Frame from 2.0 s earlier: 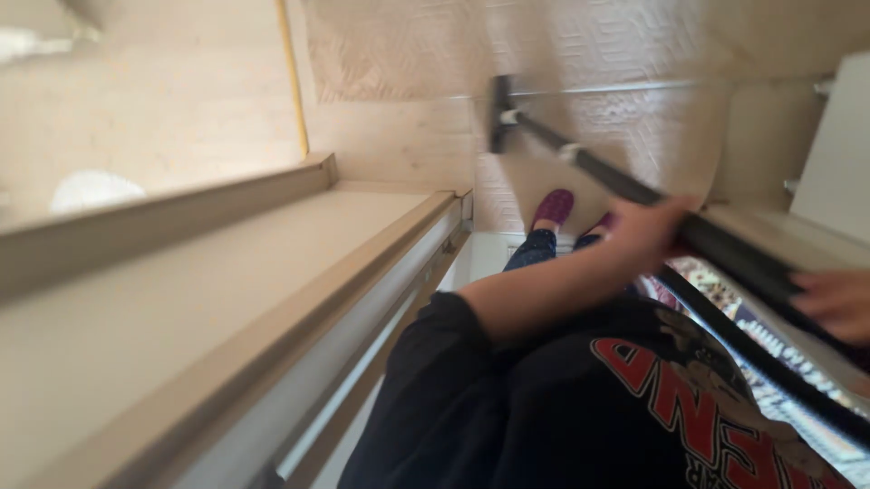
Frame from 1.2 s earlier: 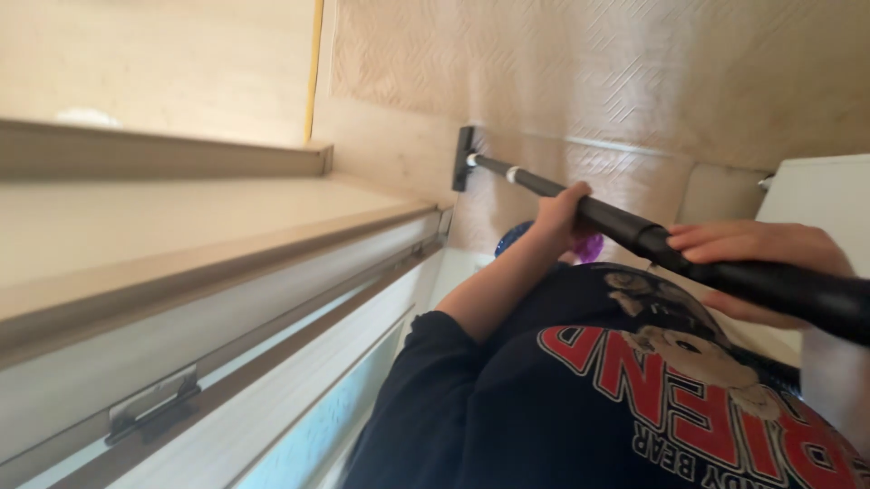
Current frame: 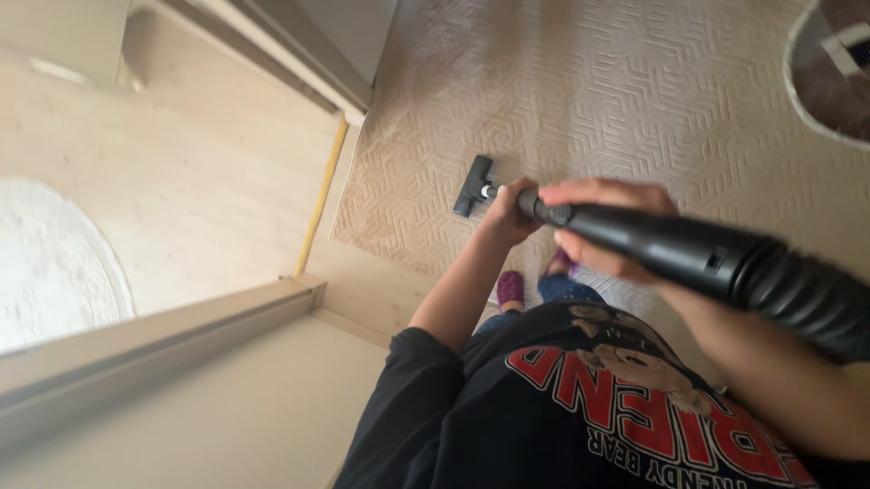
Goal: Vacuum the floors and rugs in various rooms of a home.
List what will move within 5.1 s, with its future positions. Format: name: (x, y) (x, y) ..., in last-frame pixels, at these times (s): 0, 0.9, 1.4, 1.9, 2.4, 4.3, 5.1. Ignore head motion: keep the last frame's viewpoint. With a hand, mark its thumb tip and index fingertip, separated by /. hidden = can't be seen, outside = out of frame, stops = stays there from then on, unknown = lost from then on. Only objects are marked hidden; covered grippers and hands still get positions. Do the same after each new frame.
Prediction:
black vacuum wand with floor nozzle and hose: (533, 205) (515, 64) (498, 100) (371, 179) (407, 113) outside outside
left hand: (534, 182)/(540, 188) (490, 87)/(515, 84) (471, 110)/(445, 150) (366, 185)/(365, 196) (408, 125)/(402, 142) outside/(824, 18) outside
right hand: (566, 235)/(552, 198) outside (635, 10)/outside (414, 136)/(383, 129) (440, 53)/(415, 30) outside outside

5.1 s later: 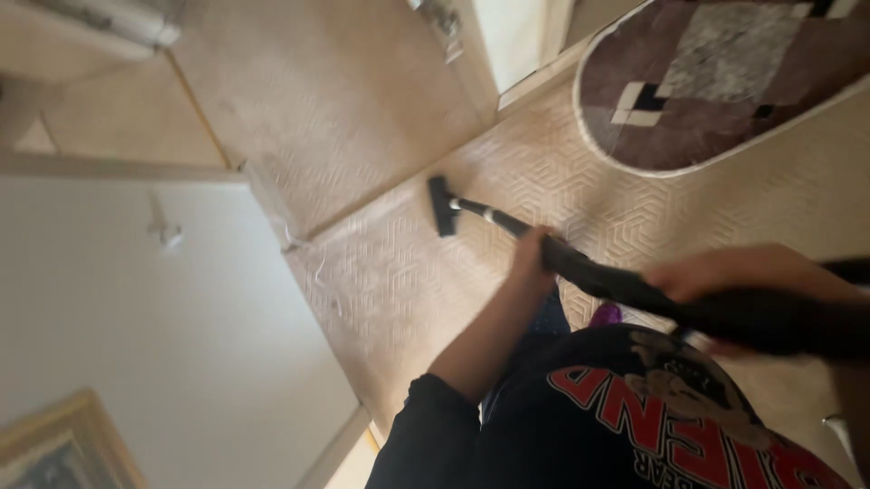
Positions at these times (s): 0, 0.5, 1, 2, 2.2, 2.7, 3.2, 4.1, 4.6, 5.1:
black vacuum wand with floor nozzle and hose: (557, 254) (606, 219) (550, 182) outside outside outside outside outside outside outside
left hand: (548, 223)/(554, 229) (598, 182)/(589, 186) (525, 159)/(522, 164) outside outside outside outside outside outside outside

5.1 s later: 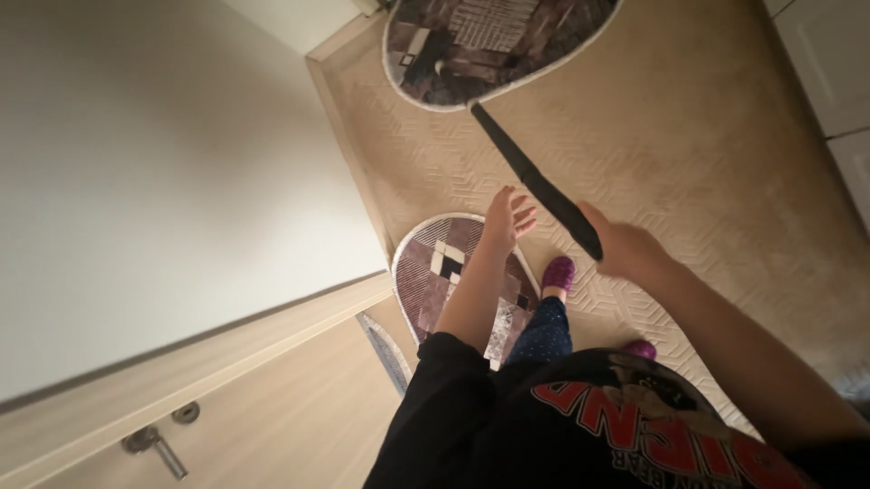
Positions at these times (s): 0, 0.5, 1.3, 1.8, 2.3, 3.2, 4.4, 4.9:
black vacuum wand with floor nozzle and hose: (514, 156) (582, 203) (583, 122) (668, 275) (843, 408) outside outside outside
left hand: (515, 189)/(513, 183) (580, 180)/(584, 188) (559, 184)/(544, 150) (647, 273)/(666, 247) (838, 402)/(837, 396) (725, 36)/outside outside outside/(842, 204)
right hand: (607, 268)/(583, 203) (719, 356)/(704, 265) (630, 251)/(639, 199) (761, 459)/(767, 382) outside (798, 41)/outside outside outside

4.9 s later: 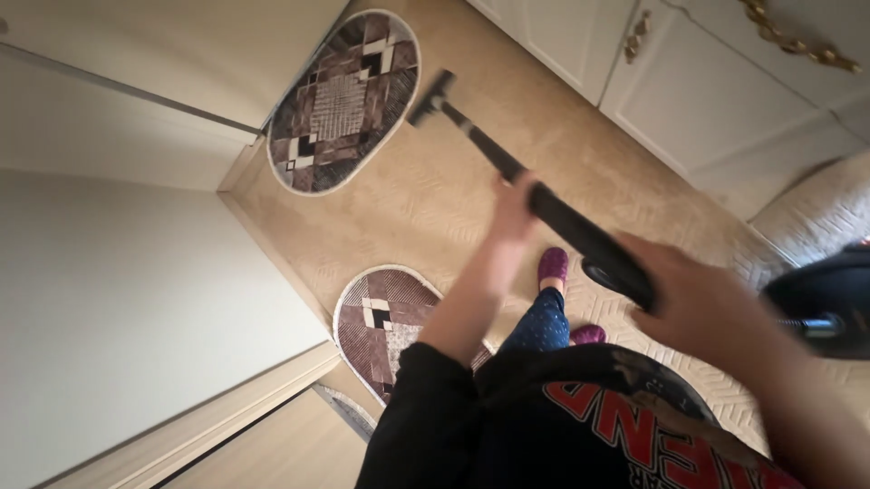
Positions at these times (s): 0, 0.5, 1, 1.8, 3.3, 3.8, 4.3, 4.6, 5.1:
black vacuum wand with floor nozzle and hose: (533, 194) (492, 154) (681, 251) (516, 233) (838, 377) (730, 297) outside outside outside
left hand: (535, 174)/(513, 166) (496, 160)/(495, 158) (706, 246)/(663, 237) (550, 233)/(508, 231) (842, 375)/(842, 359) (730, 341)/(734, 294) outside outside (839, 355)/(851, 309)
right hand: (630, 312)/(619, 235) (566, 228)/(543, 175) (781, 350)/(762, 271) (630, 322)/(587, 257) outside outside outside outside outside

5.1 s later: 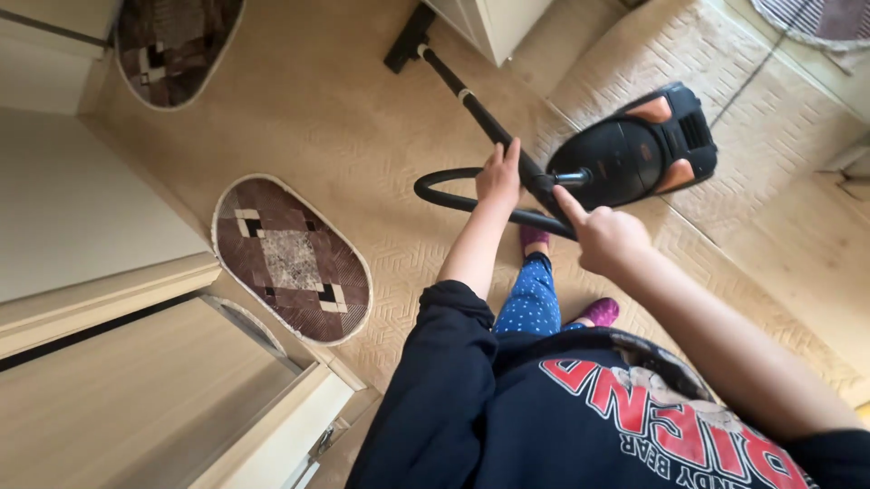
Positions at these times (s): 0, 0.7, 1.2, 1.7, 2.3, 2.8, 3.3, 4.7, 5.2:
black vacuum wand with floor nozzle and hose: (506, 143) (728, 325) (671, 184) (715, 296) (450, 308) (353, 267) (420, 296) (404, 364) (474, 165)
left hand: (517, 188)/(516, 144) (722, 306)/(728, 299) (665, 212)/(681, 182) (714, 289)/(724, 278) (494, 301)/(486, 294) (397, 286)/(378, 274) (455, 272)/(442, 278) (418, 336)/(411, 348) (463, 150)/(461, 154)
right hand: (587, 249)/(557, 187) outside/(838, 391) (734, 320)/(743, 247) (828, 477)/(809, 363) (586, 390)/(545, 330) (432, 321)/(406, 276) (529, 373)/(478, 317) (449, 359)/(411, 355) unknown

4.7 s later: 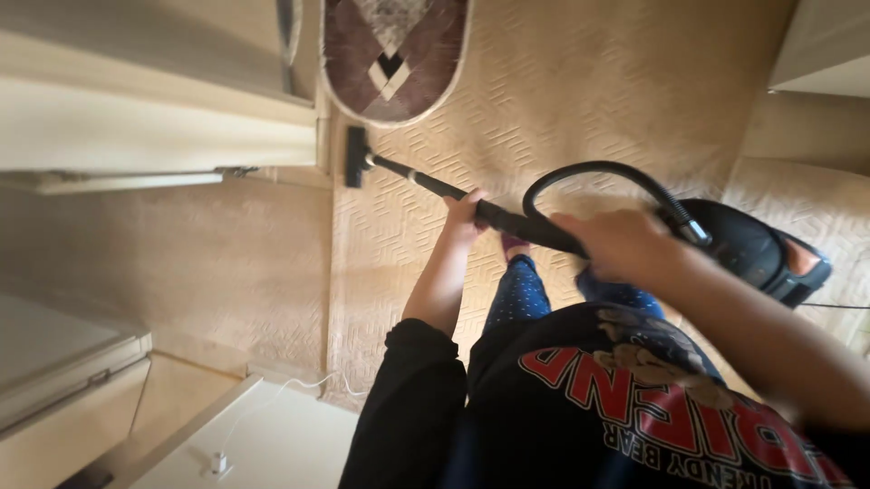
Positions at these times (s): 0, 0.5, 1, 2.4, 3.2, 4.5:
black vacuum wand with floor nozzle and hose: (483, 211) (765, 141) (849, 55) outside (589, 142) (434, 173)
left hand: (489, 199)/(466, 199) (785, 119)/(770, 117) outside/(778, 29) (621, 27)/(624, 10) (593, 146)/(597, 131) (446, 179)/(444, 161)

